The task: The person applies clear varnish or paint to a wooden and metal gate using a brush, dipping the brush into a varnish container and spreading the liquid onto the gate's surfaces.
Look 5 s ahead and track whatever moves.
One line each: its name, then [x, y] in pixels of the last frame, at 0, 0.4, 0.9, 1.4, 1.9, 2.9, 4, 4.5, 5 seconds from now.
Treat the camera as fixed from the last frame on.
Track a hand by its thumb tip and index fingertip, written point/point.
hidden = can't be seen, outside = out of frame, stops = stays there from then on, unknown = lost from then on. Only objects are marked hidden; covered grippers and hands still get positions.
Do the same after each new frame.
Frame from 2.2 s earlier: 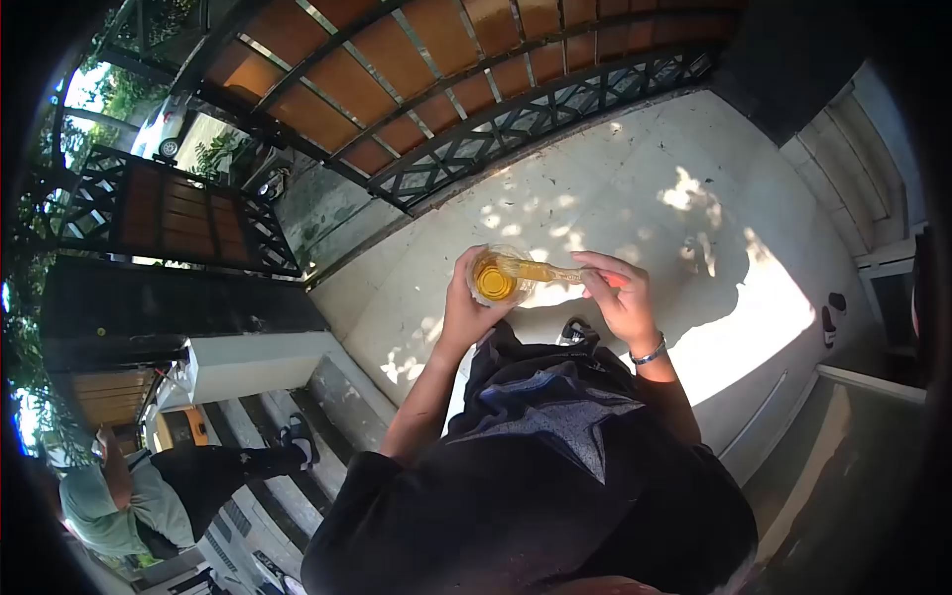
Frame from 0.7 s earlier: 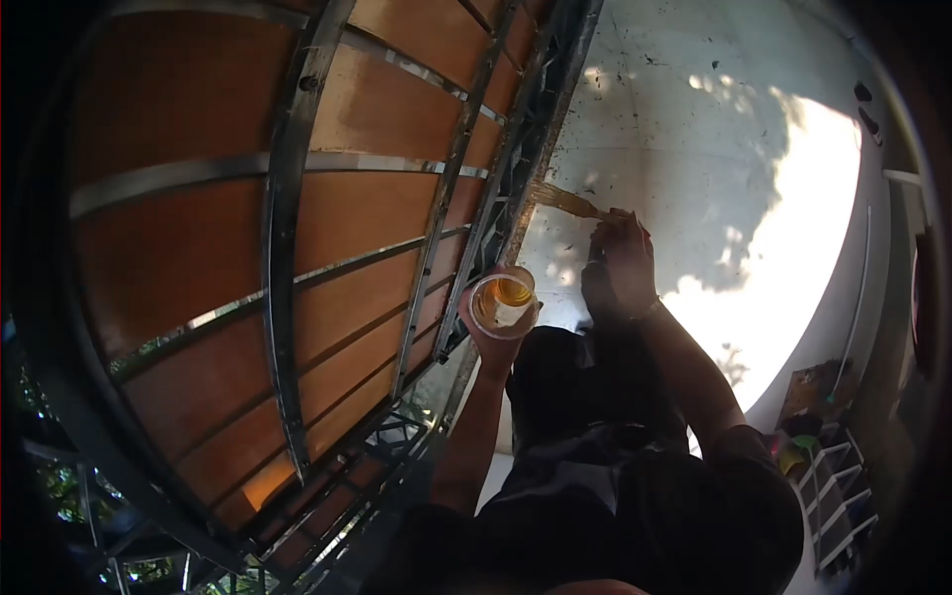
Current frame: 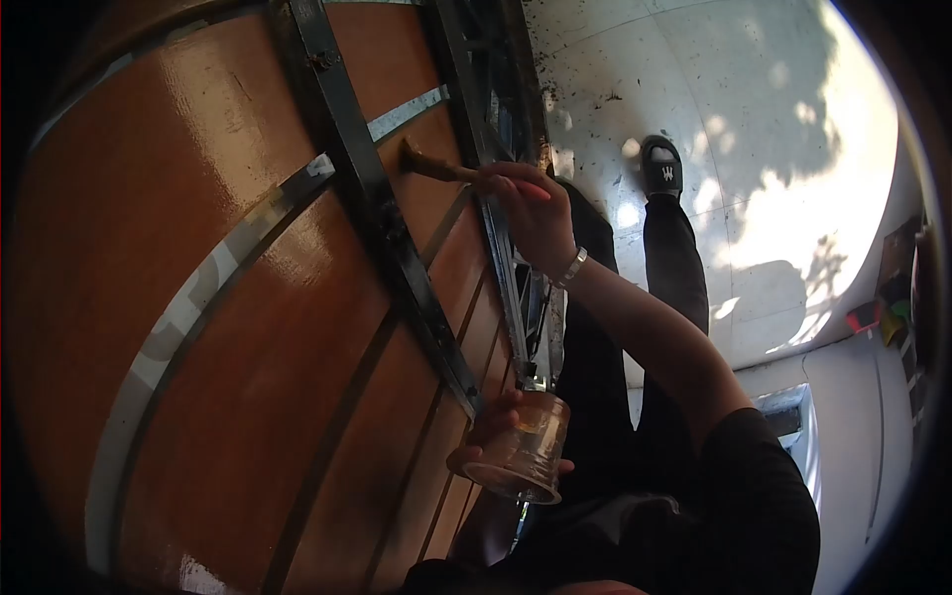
clear plastic varnish cup: [521, 446] [539, 439] [541, 434] [547, 440] [546, 452] [557, 465] [583, 465] stops
paintbrush with red-tipped handle: [470, 176] [501, 122] [470, 150] [491, 172] [475, 119] [505, 151] [490, 239] [497, 153] [480, 226]
left hand: [535, 492]/[490, 423] [585, 463]/[529, 416] [587, 463]/[508, 421] [598, 457]/[513, 429] [597, 467]/[515, 443] [599, 479]/[531, 460] [623, 479]/[567, 457] [624, 476]/[561, 460] [623, 472]/[562, 451]
right hand: [498, 179]/[488, 170] [521, 122]/[513, 120] [518, 141]/[498, 145] [501, 177]/[501, 168] [470, 130]/[475, 120] [519, 150]/[515, 149] [526, 233]/[509, 228] [506, 152]/[506, 146] [513, 207]/[492, 211]

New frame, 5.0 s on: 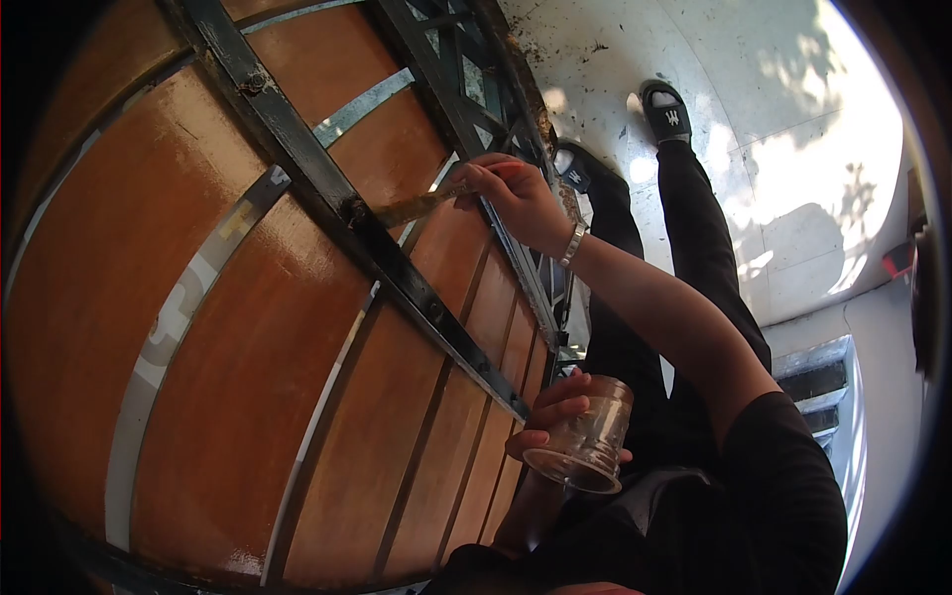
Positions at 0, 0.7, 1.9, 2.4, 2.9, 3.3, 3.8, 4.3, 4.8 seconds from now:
clear plastic varnish cup: [582, 434] [574, 433] [558, 435] [565, 454] [593, 481] [610, 539] [645, 571] [696, 577] [760, 567]
paintbrush with red-tipped handle: [443, 195] [428, 145] [428, 140] [430, 101] [465, 176] [593, 247] [912, 284] outside outside
left hand: [632, 446]/[552, 424] [631, 448]/[538, 433] [614, 443]/[528, 432] [621, 459]/[532, 452] [644, 491]/[559, 490] [652, 531]/[574, 544] [678, 564]/[618, 576] [718, 574]/[675, 581] [781, 563]/[741, 573]
right hand: [472, 170]/[455, 178] [463, 120]/[449, 122] [465, 118]/[450, 123] [455, 93]/[450, 92] [474, 185]/[471, 174] [611, 241]/[605, 228] unknown

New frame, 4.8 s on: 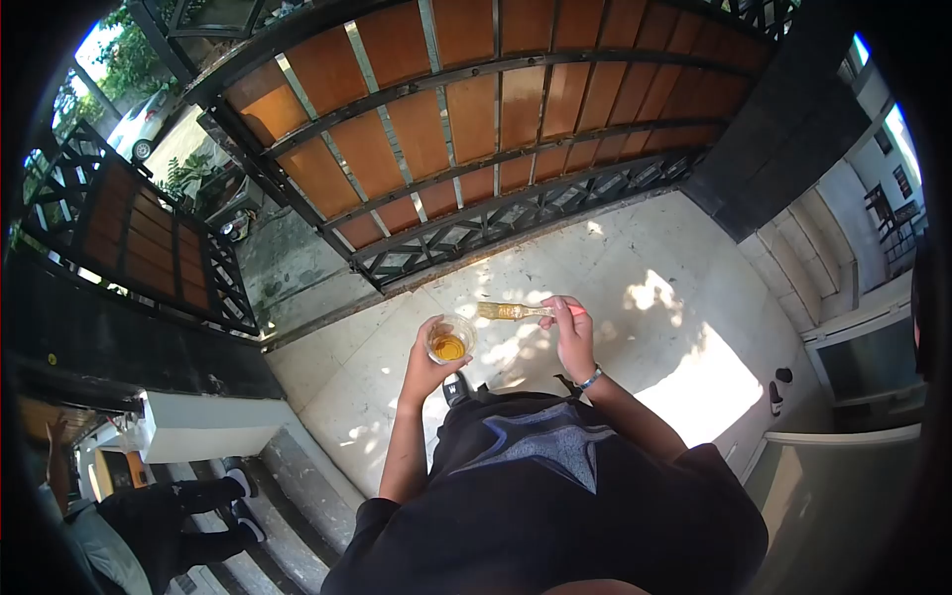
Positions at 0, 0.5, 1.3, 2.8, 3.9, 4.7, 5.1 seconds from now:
clear plastic varnish cup: [449, 342] [539, 417] [558, 437] [388, 215] [394, 139] stops
paintbrush with red-tipped handle: [527, 311] [602, 404] [592, 445] [433, 210] [475, 160] [476, 152] [471, 108]
left hand: [470, 359]/[442, 318] [552, 438]/[534, 390] [569, 458]/[550, 409] [404, 232]/[383, 198] [399, 156]/[400, 128] stops
right hand: [560, 300]/[545, 304] [630, 391]/[618, 391] [601, 440]/[602, 436] [464, 202]/[454, 205] [482, 163]/[480, 167] [484, 156]/[482, 160] [482, 118]/[478, 116]

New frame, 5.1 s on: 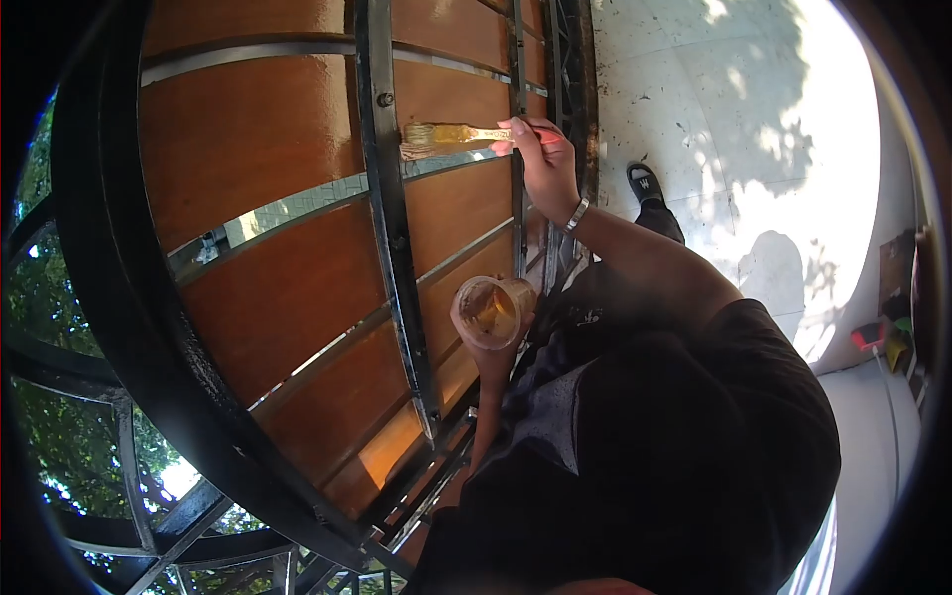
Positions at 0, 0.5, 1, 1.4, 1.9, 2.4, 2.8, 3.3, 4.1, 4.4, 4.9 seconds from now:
clear plastic varnish cup: [494, 311] [504, 312] [515, 302] [518, 301] [512, 305] [512, 303] [514, 302] [516, 302] [526, 301] stops
paintbrush with red-tipped handle: [479, 135] [471, 48] [506, 132] [500, 109] [477, 89] [516, 101] [502, 89] [471, 62] [475, 100] [523, 105] [475, 70]
left hand: [534, 314]/[473, 286] [544, 315]/[481, 286] [550, 305]/[491, 276] [555, 303]/[492, 273] [549, 305]/[485, 278] [552, 305]/[480, 283] [550, 303]/[482, 278] [559, 301]/[487, 276] [559, 303]/[496, 280] stops
right hand: [516, 125]/[502, 126] [500, 38]/[483, 43] [527, 117]/[517, 122] [523, 102]/[514, 103] [502, 76]/[489, 80] [523, 90]/[520, 98] [527, 75]/[516, 84] [503, 51]/[486, 57] [513, 131]/[491, 115] [542, 127]/[531, 116] [496, 86]/[482, 74]

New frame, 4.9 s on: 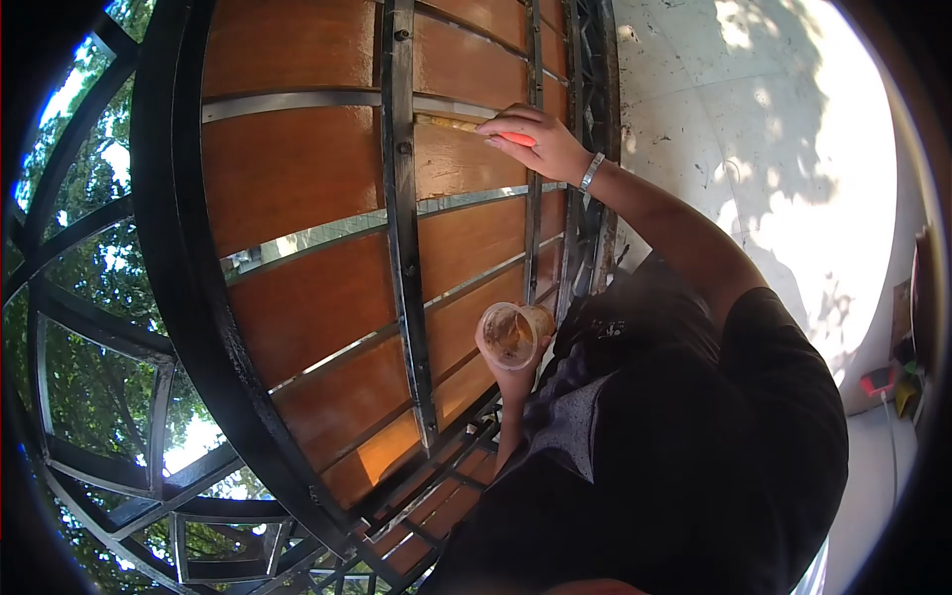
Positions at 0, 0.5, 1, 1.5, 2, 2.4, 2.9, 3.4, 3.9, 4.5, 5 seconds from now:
clear plastic varnish cup: [516, 333] [517, 329] [515, 319] [525, 298] [524, 305] [528, 307] [518, 309] [511, 315] [509, 333] [528, 322] [543, 291]
paintbrush with red-tipped handle: [476, 129] [510, 151] [516, 170] [523, 200] [546, 192] [522, 196] [536, 165] [506, 159] [534, 159] [536, 143] [489, 123]
left hand: [546, 337]/[492, 313] [547, 334]/[494, 306] [552, 337]/[497, 292] [558, 324]/[505, 282] [553, 337]/[503, 284] [558, 332]/[509, 290] [549, 334]/[498, 291] [548, 337]/[500, 292] [544, 347]/[514, 307] [562, 332]/[529, 299] [580, 309]/[533, 267]
right hand: [493, 144]/[482, 132] [508, 156]/[510, 150] [540, 170]/[531, 171] [538, 208]/[534, 201] [550, 202]/[553, 199] [523, 203]/[525, 197] [551, 170]/[545, 168] [521, 152]/[513, 155] [543, 160]/[548, 160] [556, 139]/[554, 142] [519, 119]/[508, 122]

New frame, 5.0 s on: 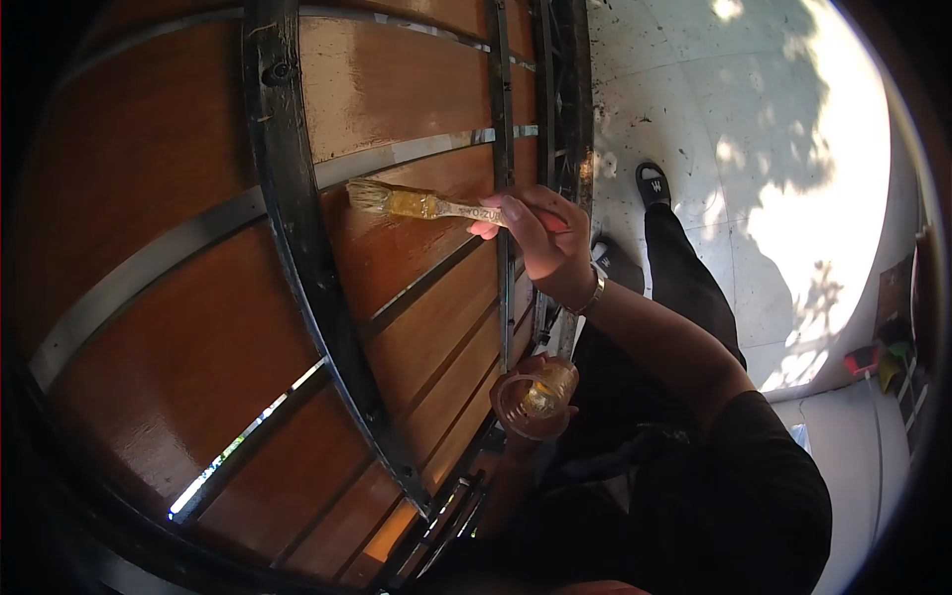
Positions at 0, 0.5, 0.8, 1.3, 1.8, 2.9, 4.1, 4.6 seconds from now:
clear plastic varnish cup: [535, 396] [547, 379] [546, 376] [537, 378] [543, 373] [553, 352] [570, 396] [568, 475]
paintbrush with red-tipped handle: [454, 210] [523, 169] [447, 232] [530, 163] [533, 201] [543, 146] [504, 235] [525, 210]
left hand: [580, 412]/[523, 369] [588, 397]/[537, 349] [586, 394]/[537, 345] [578, 400]/[521, 354] [580, 393]/[528, 347] [590, 378]/[539, 324] [608, 420]/[555, 364] [616, 471]/[555, 441]
right hand: [505, 203]/[485, 200] [535, 176]/[535, 167] [492, 228]/[482, 218] [547, 171]/[547, 165] [540, 208]/[539, 202] [552, 157]/[551, 149] [520, 242]/[516, 233] [538, 198]/[536, 197]

